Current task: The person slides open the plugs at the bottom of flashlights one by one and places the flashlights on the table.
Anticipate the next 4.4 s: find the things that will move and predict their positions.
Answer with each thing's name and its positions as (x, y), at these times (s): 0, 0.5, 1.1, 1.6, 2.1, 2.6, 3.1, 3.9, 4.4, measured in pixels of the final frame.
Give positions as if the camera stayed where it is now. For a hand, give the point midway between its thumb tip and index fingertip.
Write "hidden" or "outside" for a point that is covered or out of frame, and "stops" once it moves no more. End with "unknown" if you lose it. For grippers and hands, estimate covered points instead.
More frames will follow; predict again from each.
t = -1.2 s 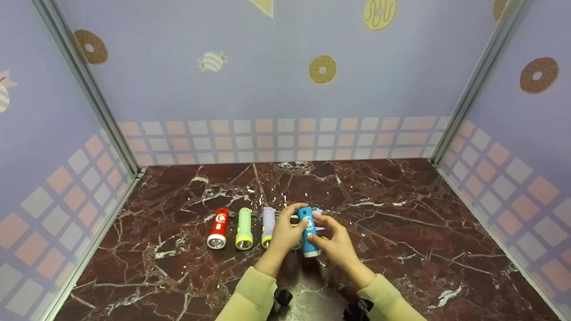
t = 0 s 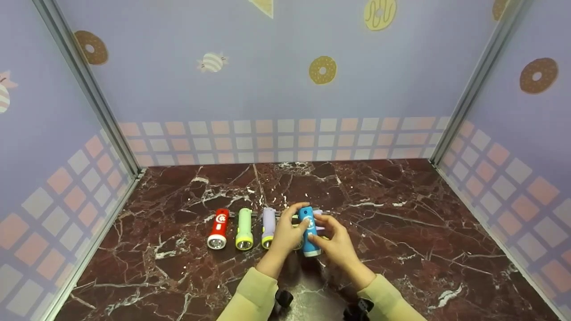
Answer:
blue flashlight: (309, 232) (314, 226) (314, 226) (311, 224) (305, 220) (306, 221) (314, 218) (333, 215) (341, 216)
left hand: (306, 209) (307, 205) (308, 206) (304, 205) (299, 202) (299, 203) (307, 200) (325, 197) (332, 199)
right hand: (308, 222) (313, 217) (313, 216) (314, 214) (310, 220) (309, 221) (317, 217) (336, 214) (343, 215)

